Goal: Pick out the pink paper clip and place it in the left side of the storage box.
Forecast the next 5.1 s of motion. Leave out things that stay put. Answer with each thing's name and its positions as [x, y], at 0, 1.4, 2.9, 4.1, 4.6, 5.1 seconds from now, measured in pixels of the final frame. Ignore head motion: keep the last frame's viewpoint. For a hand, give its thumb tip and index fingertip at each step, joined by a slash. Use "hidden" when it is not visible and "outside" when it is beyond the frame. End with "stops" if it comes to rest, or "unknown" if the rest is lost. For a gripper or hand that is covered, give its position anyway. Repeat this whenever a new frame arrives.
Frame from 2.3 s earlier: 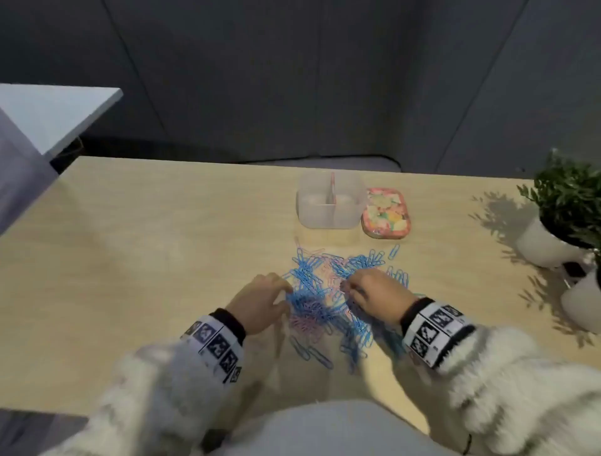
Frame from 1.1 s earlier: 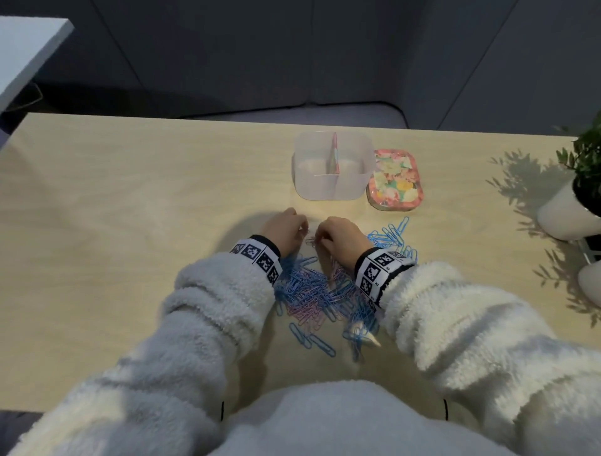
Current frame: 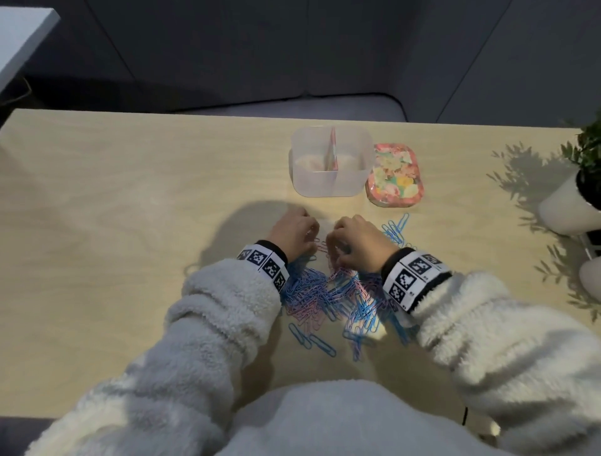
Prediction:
pink paper clip: [322, 245] [355, 193] hidden hidden hidden hidden
left hand: [315, 244]/[313, 235] [317, 187]/[325, 183] [272, 259]/[270, 259] [281, 265]/[280, 265] [284, 275]/[277, 269] [274, 260]/[268, 264]
right hand: [336, 260]/[333, 254] [358, 190]/[356, 194] [306, 245]/[304, 242] [309, 265]/[299, 262] [287, 271]/[290, 266] [314, 269]/[307, 268]

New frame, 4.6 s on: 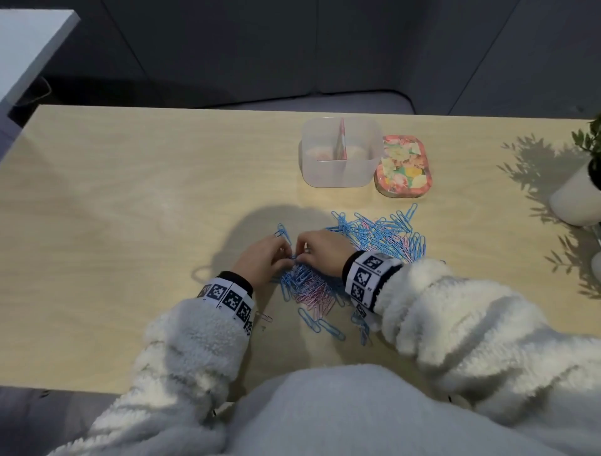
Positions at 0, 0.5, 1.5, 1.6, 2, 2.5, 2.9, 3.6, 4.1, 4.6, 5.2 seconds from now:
pink paper clip: hidden [316, 258] [329, 160] [322, 143] hidden hidden hidden hidden hidden hidden hidden
left hand: [293, 262]/[287, 256] [284, 247]/[278, 251] [299, 190]/[303, 193] [295, 222]/[297, 224] [286, 264]/[285, 260] [269, 251]/[269, 249] [300, 262]/[297, 259] [296, 243]/[287, 258] [278, 240]/[277, 244] [293, 263]/[291, 259] [270, 243]/[277, 245]
right hand: [296, 258]/[299, 253] [323, 256]/[316, 255] [344, 152]/[343, 158] [338, 140]/[338, 145] [309, 187]/[298, 187] [303, 243]/[311, 247] [343, 213]/[329, 216] [335, 252]/[337, 255] [339, 232]/[337, 237] [345, 251]/[342, 248] [311, 261]/[299, 250]

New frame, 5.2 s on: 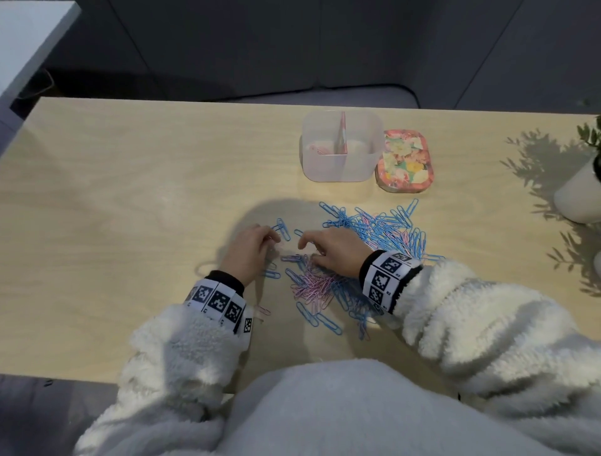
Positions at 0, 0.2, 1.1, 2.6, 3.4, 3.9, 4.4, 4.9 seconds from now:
pink paper clip: hidden [310, 263] [319, 152] hidden hidden hidden hidden hidden
small bunch of pink paper clips: hidden hidden hidden [314, 286] [304, 283] [313, 263] [326, 130] hidden
left hand: [269, 237]/[276, 239] [276, 206]/[283, 210] [274, 233]/[277, 231] [287, 267]/[288, 266] [298, 277]/[295, 268] [295, 261]/[297, 257] [296, 207]/[300, 205] [321, 136]/[327, 130]
right hand: [310, 255]/[299, 245] [315, 258]/[307, 259] [329, 151]/[333, 152] [330, 252]/[327, 257] [311, 301]/[308, 283] [319, 260]/[315, 258] [326, 135]/[328, 133] [366, 151]/[350, 152]

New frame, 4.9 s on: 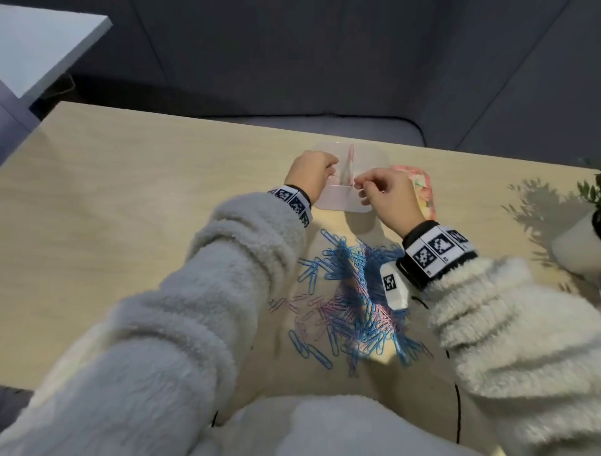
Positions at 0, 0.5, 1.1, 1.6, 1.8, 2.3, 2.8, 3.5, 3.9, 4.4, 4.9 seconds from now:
small bunch of pink paper clips: hidden hidden hidden [301, 298] [299, 294] [296, 283] [306, 304] [291, 309] hidden hidden hidden
left hand: [328, 166]/[334, 161] [283, 293]/[277, 286] [286, 282]/[291, 280] [297, 292]/[299, 291] [287, 296]/[292, 293] [289, 280]/[300, 285] [310, 304]/[302, 311] [292, 306]/[287, 302] [299, 264]/[293, 264] [328, 164]/[325, 165] [314, 197]/[323, 198]
right hand: [370, 185]/[355, 184] [321, 302]/[316, 298] [311, 307]/[313, 299] [324, 294]/[319, 294] [340, 286]/[327, 289] [324, 324]/[326, 325] [317, 293]/[319, 294] [329, 295]/[319, 295] [306, 325]/[307, 321] [312, 320]/[319, 322] [343, 164]/[338, 164]

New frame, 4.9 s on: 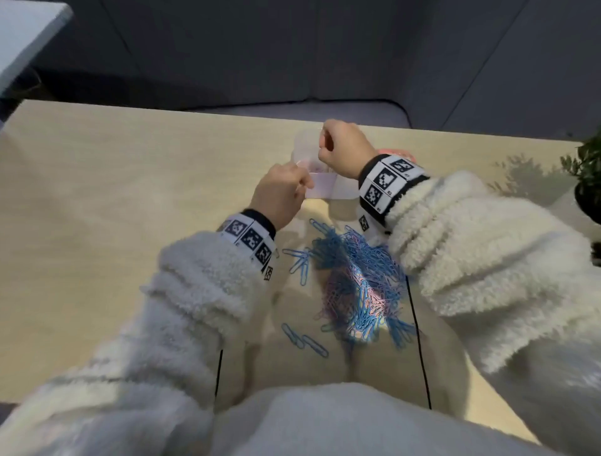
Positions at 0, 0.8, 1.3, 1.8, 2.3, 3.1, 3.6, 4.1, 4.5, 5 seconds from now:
small bunch of pink paper clips: hidden [322, 298] [317, 289] [297, 279] [312, 151] hidden hidden hidden hidden hidden
small bunch of pink paper clips: hidden hidden hidden hidden hidden hidden hidden [369, 272] [371, 266] [374, 258]
left hand: [300, 186]/[309, 187] [319, 301]/[323, 299] [316, 306]/[314, 291] [299, 282]/[301, 283] [310, 155]/[316, 155] [317, 291]/[319, 280] [314, 302]/[317, 299] [322, 308]/[310, 287] [317, 286]/[320, 281] [316, 280]/[320, 278]
right hand: [327, 150]/[322, 151] [361, 284]/[350, 283] [328, 291]/[326, 285] [328, 292]/[327, 292] [353, 231]/[353, 234] [334, 161]/[324, 158] [348, 311]/[343, 307] [371, 272]/[365, 277] [347, 280]/[349, 279] [375, 263]/[377, 260]

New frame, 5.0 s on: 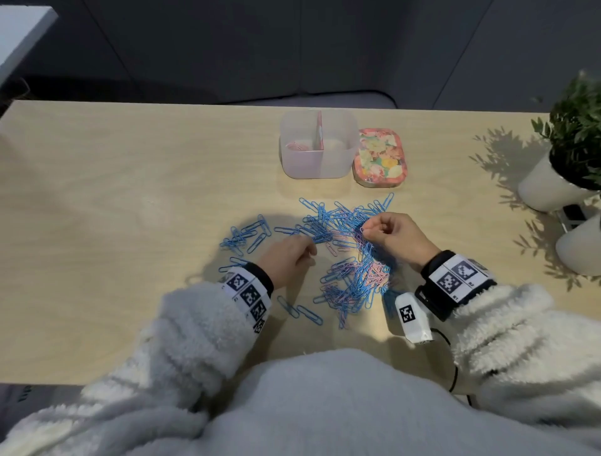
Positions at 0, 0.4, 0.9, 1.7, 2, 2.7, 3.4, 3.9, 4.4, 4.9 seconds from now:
small bunch of pink paper clips: [362, 229] [368, 241] [371, 242] [373, 239] [365, 214] [345, 153] hidden hidden hidden hidden
pink paper clip: hidden hidden hidden hidden hidden hidden hidden [345, 213] [344, 216] [370, 200]
left hand: [307, 254]/[312, 252] [335, 246]/[335, 244] [324, 244]/[325, 242] [330, 258]/[327, 257] [307, 249]/[306, 252] [307, 131]/[305, 119] [319, 226]/[322, 219] [316, 220]/[317, 216] [321, 235]/[317, 233] [318, 214]/[324, 217]
right hand: [363, 234]/[364, 230] [371, 243]/[369, 239] [376, 237]/[367, 239] [370, 225]/[367, 223] [342, 251]/[340, 250] [344, 155]/[344, 160] [350, 192]/[337, 198] [365, 208]/[357, 211] [347, 216]/[349, 216] [371, 199]/[366, 195]

